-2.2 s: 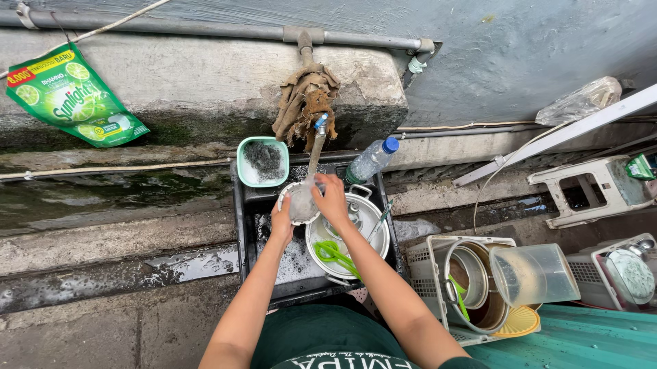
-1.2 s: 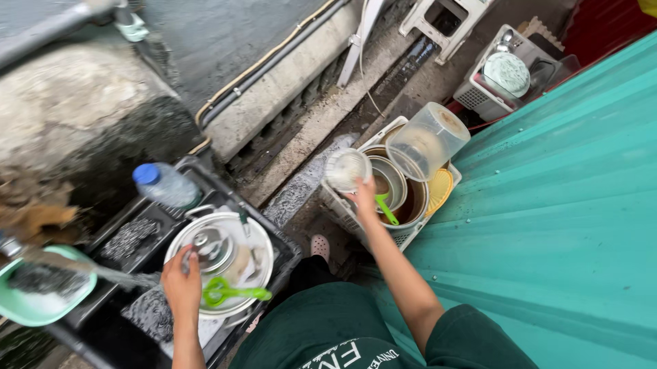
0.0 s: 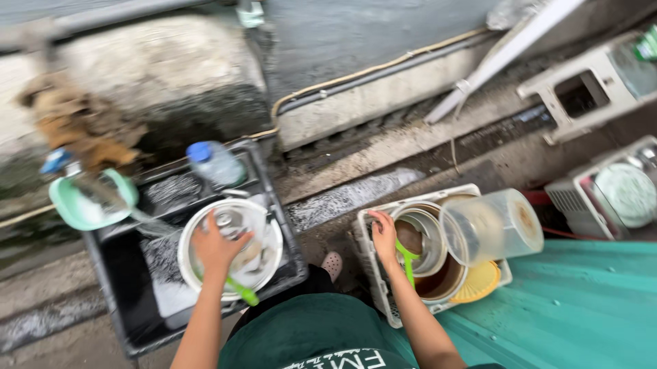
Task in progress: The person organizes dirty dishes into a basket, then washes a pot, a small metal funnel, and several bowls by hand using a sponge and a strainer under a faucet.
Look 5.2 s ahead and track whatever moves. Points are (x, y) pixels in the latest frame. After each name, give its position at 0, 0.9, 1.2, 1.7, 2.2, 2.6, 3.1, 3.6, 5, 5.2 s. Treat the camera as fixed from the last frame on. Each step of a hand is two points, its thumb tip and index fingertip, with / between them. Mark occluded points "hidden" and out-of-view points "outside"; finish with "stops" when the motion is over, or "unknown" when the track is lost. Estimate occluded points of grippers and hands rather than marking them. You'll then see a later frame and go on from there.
small metal funnel: (228, 225) (217, 217) (198, 219) (207, 207) (214, 208) (199, 207) (182, 223) (192, 205) (191, 202) (194, 214)
left hand: (253, 234)/(212, 206) (191, 209)/(195, 205) (177, 214)/(173, 206) (149, 206)/(181, 196) (175, 201)/(189, 198) (173, 202)/(187, 199) (160, 204)/(191, 206) (182, 205)/(194, 192) (155, 205)/(161, 194) (152, 221)/(158, 210)
right hand: (374, 223)/(371, 210) (232, 238)/(224, 226) (218, 226)/(211, 218) (224, 209)/(226, 204) (230, 208)/(226, 204) (195, 195)/(189, 193) (149, 245)/(148, 232) (176, 249)/(168, 245) (195, 222)/(201, 188) (200, 231)/(200, 198)

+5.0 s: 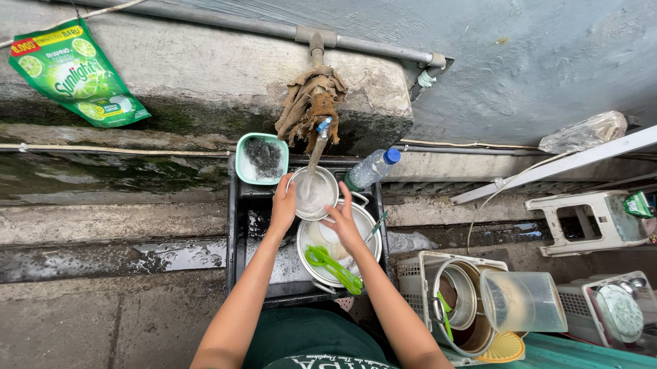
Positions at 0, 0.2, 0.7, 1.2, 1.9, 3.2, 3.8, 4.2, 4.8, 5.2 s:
small metal funnel: (312, 193) (307, 204) (305, 202) (316, 202) (309, 207) (308, 204) (323, 201) (308, 201) (405, 236) (468, 318)
left hand: (293, 184)/(297, 177) (290, 194)/(289, 189) (280, 193)/(287, 194) (313, 207)/(320, 205) (288, 195)/(291, 196) (296, 194)/(313, 197) (297, 187)/(307, 190) (288, 198)/(295, 193) (319, 228)/(325, 230) (326, 250)/(328, 245)
right hand: (328, 208)/(341, 184) (317, 218)/(323, 193) (319, 209)/(317, 193) (314, 191)/(318, 174) (319, 214)/(317, 205) (318, 220)/(315, 193) (335, 210)/(333, 196) (337, 201)/(321, 198) (416, 252)/(418, 243) (476, 324)/(481, 321)

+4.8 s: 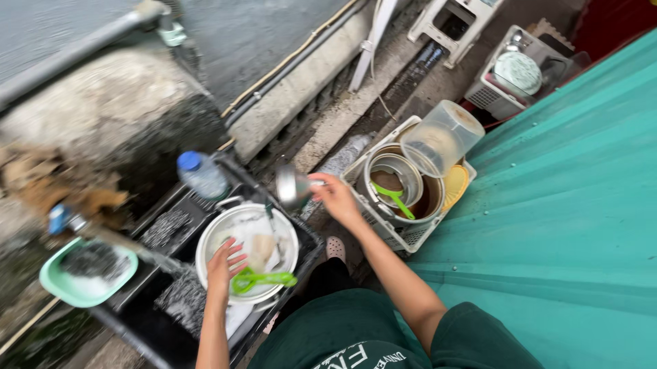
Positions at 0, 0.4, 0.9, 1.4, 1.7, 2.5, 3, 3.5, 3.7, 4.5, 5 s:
small metal funnel: (294, 186) (410, 180) (408, 180) (403, 184) (397, 184) stops
clear plastic measuring cup: (246, 228) (246, 228) (246, 228) (246, 228) (246, 228) (241, 241) (274, 219) (178, 270) (187, 264) (187, 264) (176, 277)
left hand: (227, 245)/(236, 238) (251, 253)/(251, 247) (251, 262)/(250, 256) (250, 260)/(241, 256) (247, 257)/(238, 249) (192, 297)/(192, 287) (198, 280)/(199, 268) (179, 262)/(192, 248) (171, 263)/(186, 246) (169, 258)/(192, 247) (160, 284)/(183, 268)
right hand: (315, 188)/(311, 178) (417, 180)/(419, 174) (417, 181)/(415, 174) (401, 195)/(410, 180) (369, 181)/(365, 169) (256, 230)/(260, 233) (253, 231)/(255, 220) (209, 248)/(215, 247) (210, 247)/(217, 253) (213, 226)/(214, 239) (179, 229)/(197, 241)

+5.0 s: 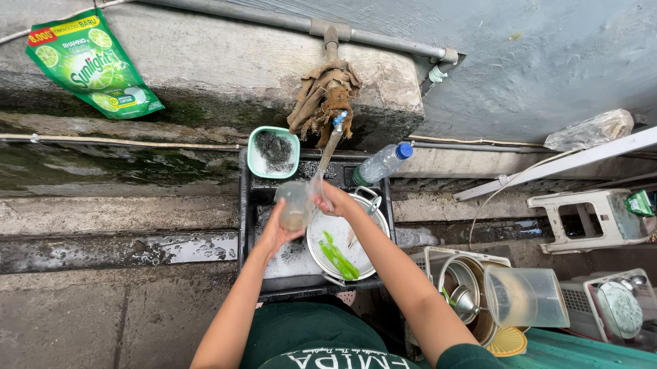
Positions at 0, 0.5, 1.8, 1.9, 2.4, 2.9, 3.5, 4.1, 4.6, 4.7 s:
left hand: (278, 199)/(288, 204) (278, 208)/(303, 219) (284, 207)/(305, 216) (283, 208)/(303, 216) (278, 209)/(299, 218) (282, 209)/(303, 217) (284, 202)/(305, 212) (285, 205)/(300, 208) (295, 210)/(282, 200) (297, 210)/(282, 193)
right hand: (311, 179)/(311, 197) (298, 183)/(298, 198) (334, 121)/(336, 108) (345, 128)/(342, 118) (341, 169)/(331, 164) (343, 100)/(339, 109) (335, 125)/(331, 116) (344, 132)/(341, 114) (327, 181)/(320, 195) (329, 179)/(323, 194)

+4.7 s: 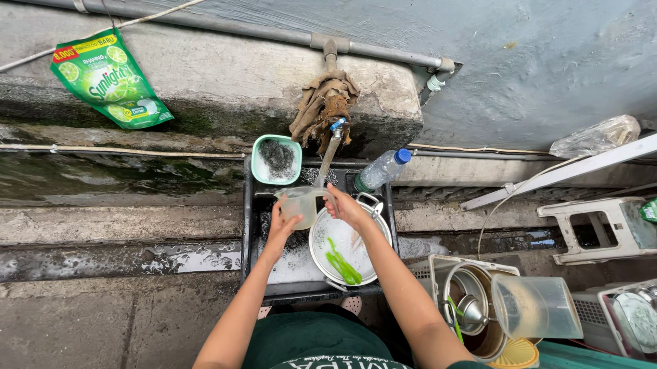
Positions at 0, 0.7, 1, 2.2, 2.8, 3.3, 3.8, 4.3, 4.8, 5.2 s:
clear plastic measuring cup: (299, 207) (322, 201) (327, 208) (316, 207) (314, 208) (337, 224) (475, 309) (460, 288) stops
left hand: (299, 216)/(284, 200) (286, 209)/(296, 204) (308, 194)/(319, 196) (280, 203)/(296, 203) (292, 194)/(302, 196) (314, 210)/(320, 203) (328, 234)/(330, 230) (311, 256)/(309, 253) (320, 249)/(317, 238) (323, 248)/(326, 235)
right hand: (330, 186)/(324, 201) (344, 202)/(349, 215) (337, 210)/(344, 215) (342, 206)/(343, 219) (332, 223)/(336, 227) (362, 236)/(357, 242) (467, 330)/(462, 330) (455, 318)/(453, 307) (450, 325)/(431, 314) (442, 316)/(437, 310)

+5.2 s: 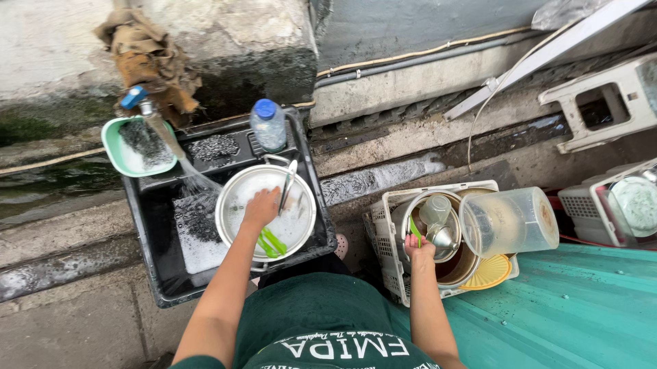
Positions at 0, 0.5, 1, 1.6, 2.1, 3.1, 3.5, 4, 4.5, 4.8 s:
pinkish translucent measuring cup: (287, 203) (279, 199) (262, 208) (260, 198) (190, 193) (195, 193) (202, 190) (223, 175) (235, 162) (246, 158)
left hand: (275, 201)/(276, 186) (284, 219)/(274, 210) (268, 205)/(261, 205) (245, 189)/(256, 196) (196, 199)/(182, 203) (191, 191)/(175, 198) (179, 174)/(175, 177) (199, 171)/(216, 169) (212, 151)/(234, 152) (226, 143)/(243, 143)
right hand: (421, 237)/(416, 231) (372, 220)/(368, 211) (291, 213)/(286, 201) (282, 176)/(274, 171) (232, 172)/(227, 165) (230, 166)/(225, 160) (223, 158)/(221, 155) (252, 155)/(252, 158) (266, 168)/(258, 167) (274, 172)/(270, 173)

